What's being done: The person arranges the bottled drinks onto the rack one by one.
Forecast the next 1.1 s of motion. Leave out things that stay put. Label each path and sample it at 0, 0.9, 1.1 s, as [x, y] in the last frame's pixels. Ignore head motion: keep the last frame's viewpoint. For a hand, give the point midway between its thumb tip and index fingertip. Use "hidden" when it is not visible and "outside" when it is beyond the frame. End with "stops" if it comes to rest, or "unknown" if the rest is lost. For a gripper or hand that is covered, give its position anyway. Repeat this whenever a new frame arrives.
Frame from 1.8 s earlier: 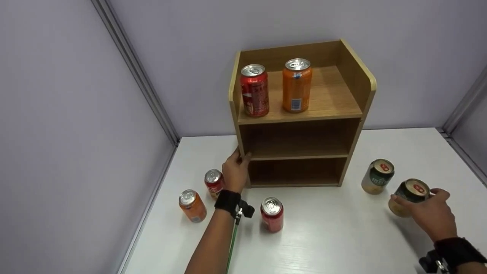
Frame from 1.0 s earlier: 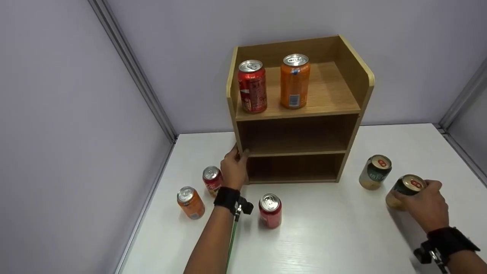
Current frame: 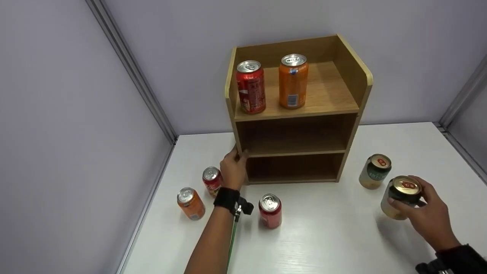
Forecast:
green and gold can: [401, 197] [383, 181] [373, 172]
right hand: [399, 185] [383, 167] [372, 158]

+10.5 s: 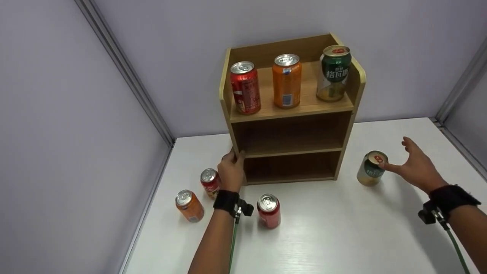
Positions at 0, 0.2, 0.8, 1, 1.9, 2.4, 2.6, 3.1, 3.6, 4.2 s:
green and gold can: [372, 168] [372, 168] [372, 168] [372, 168] [378, 169] [377, 174] [368, 173] [344, 164] [307, 150] [275, 144]
right hand: [391, 149] [384, 160] [374, 166] [372, 165] [378, 165] [374, 169] [365, 169] [342, 160] [303, 146] [272, 141]

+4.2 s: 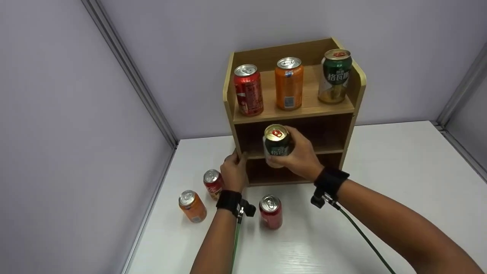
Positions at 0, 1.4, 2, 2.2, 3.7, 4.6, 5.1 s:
green and gold can: [277, 145] [257, 137] stops
right hand: [274, 143] [257, 129] [255, 129] [255, 129] [272, 146] [287, 178] [290, 188]

